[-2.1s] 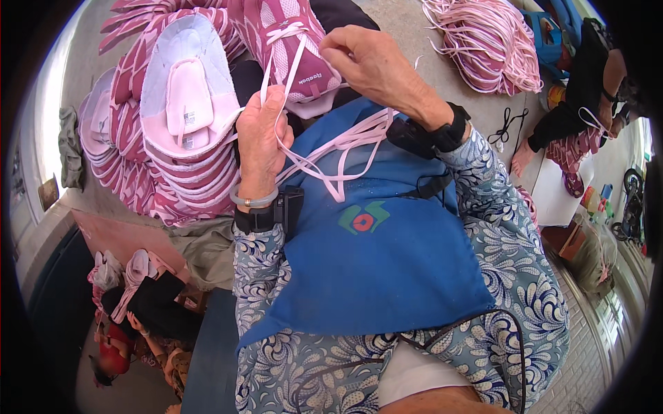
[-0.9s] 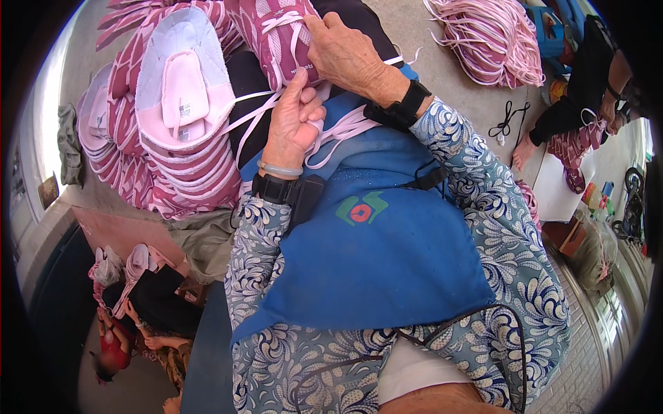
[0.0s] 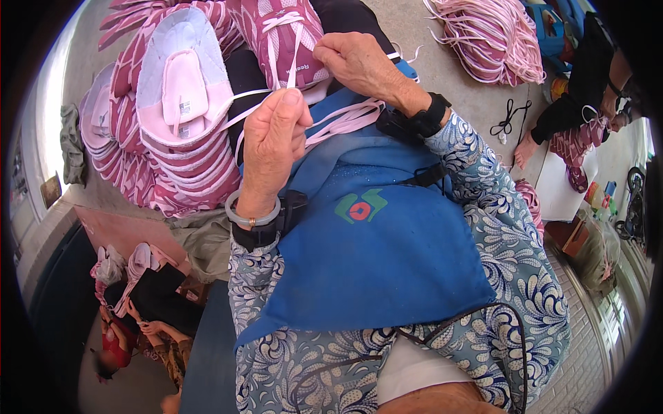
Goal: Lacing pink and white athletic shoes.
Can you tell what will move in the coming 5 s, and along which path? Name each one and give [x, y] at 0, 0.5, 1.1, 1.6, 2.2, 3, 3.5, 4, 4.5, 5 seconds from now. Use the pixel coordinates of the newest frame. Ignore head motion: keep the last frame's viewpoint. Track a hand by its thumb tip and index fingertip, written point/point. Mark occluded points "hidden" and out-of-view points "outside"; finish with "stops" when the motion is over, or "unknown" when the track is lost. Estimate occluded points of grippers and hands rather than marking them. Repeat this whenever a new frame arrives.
light pink shoelace: [294, 62] [290, 32] [291, 31] [285, 36] [284, 33] [283, 29] [284, 36] [281, 27] [278, 32] [278, 32]
left hand: [292, 88]/[306, 117] [188, 135]/[210, 165] [100, 312]/[100, 310] [156, 130]/[160, 110] [245, 52]/[240, 63] [250, 62]/[250, 64] [248, 46]/[249, 53] [251, 40]/[254, 47] [250, 45]/[252, 49] [247, 46]/[249, 53]
right hand: [315, 52]/[319, 55] [347, 32]/[342, 44] [397, 10]/[394, 12] [349, 23]/[338, 17] [357, 30]/[362, 29] [340, 46]/[336, 41] [352, 42]/[347, 30] [340, 8]/[339, 7] [360, 58]/[352, 51] [358, 46]/[356, 40]

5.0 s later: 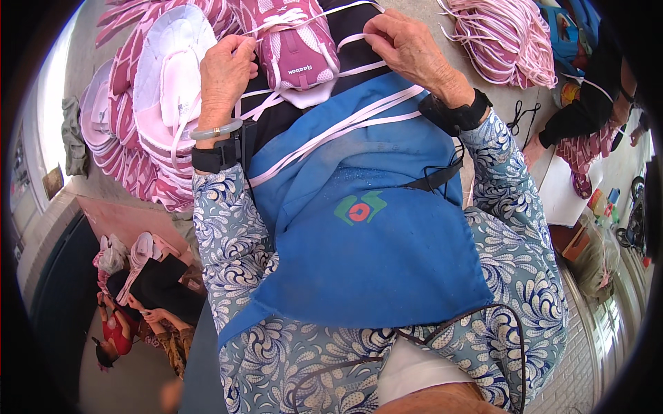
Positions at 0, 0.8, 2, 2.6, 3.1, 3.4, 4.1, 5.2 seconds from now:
pink and white Reebok shoe upper: [290, 39] [289, 40] [288, 37] [289, 30] [285, 24] [288, 22] [283, 18] [266, 33]
light pink shoelace: [286, 24] [285, 22] [281, 20] [286, 16] [282, 17] [287, 16] [295, 16] [380, 84]
left hand: [253, 38]/[255, 45] [262, 37]/[258, 40] [266, 36]/[268, 27] [303, 29]/[297, 25] [304, 33]/[302, 30] [305, 28]/[299, 25] [308, 27]/[301, 23] [289, 33]/[341, 44]
right hand: [368, 42]/[367, 36] [348, 39]/[348, 29] [310, 22]/[324, 19] [314, 16]/[322, 19] [305, 24]/[314, 25] [308, 18]/[316, 20] [308, 39]/[311, 22] [605, 351]/[576, 348]

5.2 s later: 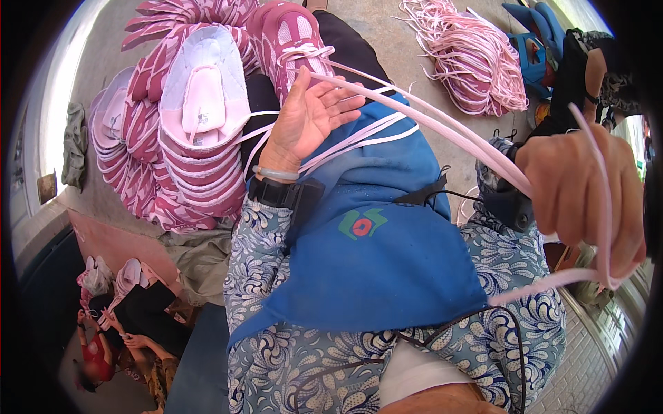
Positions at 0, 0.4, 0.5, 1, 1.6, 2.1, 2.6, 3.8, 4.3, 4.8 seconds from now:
pink and white Reebok shoe upper: [294, 54] [294, 54] [294, 54] [294, 54] [308, 59] [305, 63] [302, 66] stops
light pink shoelace: [388, 100] [312, 104] [319, 112] [324, 119] [301, 88] [295, 91] [306, 82] [295, 88] [318, 94] [299, 67]
left hand: [302, 70]/[344, 82] [309, 115]/[328, 127] [321, 124]/[334, 141] [370, 152]/[364, 166] [286, 66]/[281, 65] [294, 110]/[303, 121] [312, 101]/[315, 100] [272, 94]/[289, 100] [367, 111]/[377, 133] [107, 212]/[111, 213]
right hand: [609, 262]/[581, 271] [409, 145]/[390, 126] [376, 120]/[356, 102] [314, 94]/[310, 113] [316, 94]/[312, 110] [304, 108]/[310, 109] [327, 89]/[332, 91] [283, 172]/[283, 160] [316, 82]/[301, 94] [368, 54]/[366, 64]

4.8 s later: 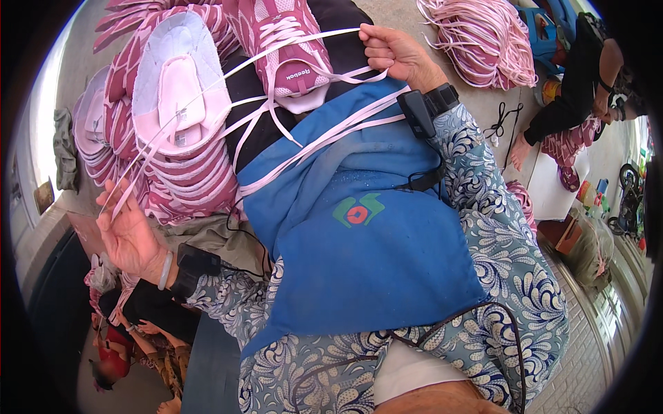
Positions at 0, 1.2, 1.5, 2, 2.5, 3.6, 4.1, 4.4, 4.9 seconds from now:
left hand: [101, 215]/[105, 215] [245, 57]/[245, 63] [243, 63]/[246, 73] [237, 67]/[231, 66] [256, 70]/[258, 78] [260, 50]/[259, 54] [264, 48]/[254, 45] [267, 60]/[254, 50] [262, 56]/[266, 44]
right hand: [366, 23]/[363, 34] [326, 41]/[325, 42] [337, 21]/[340, 23] [348, 19]/[340, 15] [306, 94]/[291, 86] [364, 44]/[359, 37] [352, 39]/[355, 36] [343, 53]/[344, 51] [333, 49]/[334, 44]

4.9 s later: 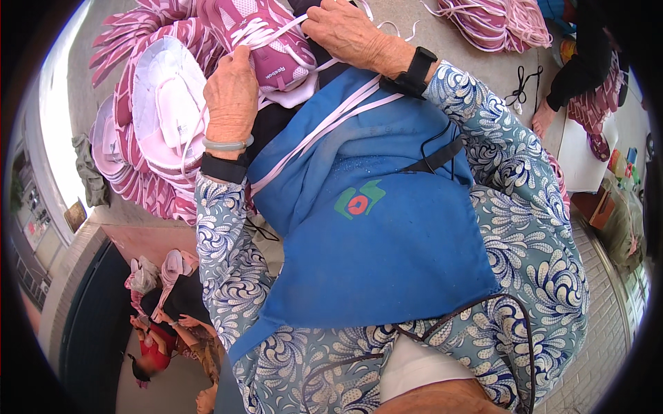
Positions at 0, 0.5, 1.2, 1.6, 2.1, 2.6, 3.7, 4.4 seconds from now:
light pink shoelace: [267, 37] [259, 36] [254, 40] [255, 39] [259, 35] stops
left hand: [246, 62]/[247, 49] [272, 67]/[264, 63] [278, 73]/[281, 64] [259, 68]/[259, 66] [252, 56]/[246, 59] [258, 55]/[256, 54] [259, 54]/[253, 52] [267, 51]/[260, 44]
right hand: [314, 38]/[315, 33] [283, 26]/[288, 19] [278, 33]/[288, 32] [286, 38]/[289, 34] [300, 44]/[299, 31] [296, 40]/[288, 24] [294, 74]/[295, 67] [284, 47]/[281, 36]

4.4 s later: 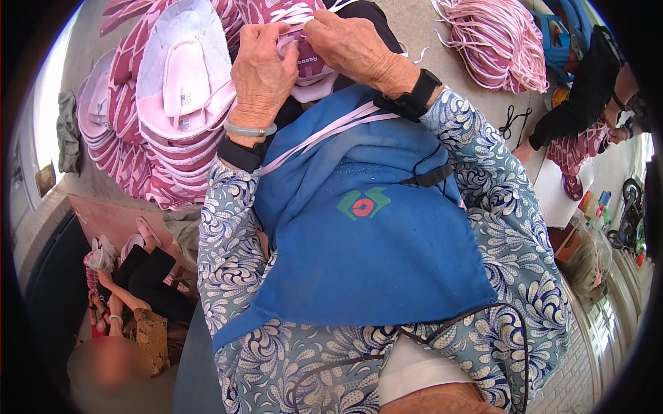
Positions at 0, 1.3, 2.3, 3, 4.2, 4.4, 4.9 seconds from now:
light pink shoelace: [294, 21] [365, 98] [332, 37] [299, 30] [312, 31] [309, 34] [293, 24]
left hand: [295, 39]/[290, 31] [548, 209]/[545, 218] [369, 104]/[385, 98] [281, 33]/[273, 27] [274, 29]/[267, 35] [294, 73]/[298, 84] [284, 46]/[281, 35]
right hand: [312, 40]/[313, 29] [311, 55]/[328, 41] [380, 64]/[377, 55] [321, 42]/[321, 33] [345, 46]/[352, 41] [351, 26]/[355, 28] [315, 41]/[319, 34]

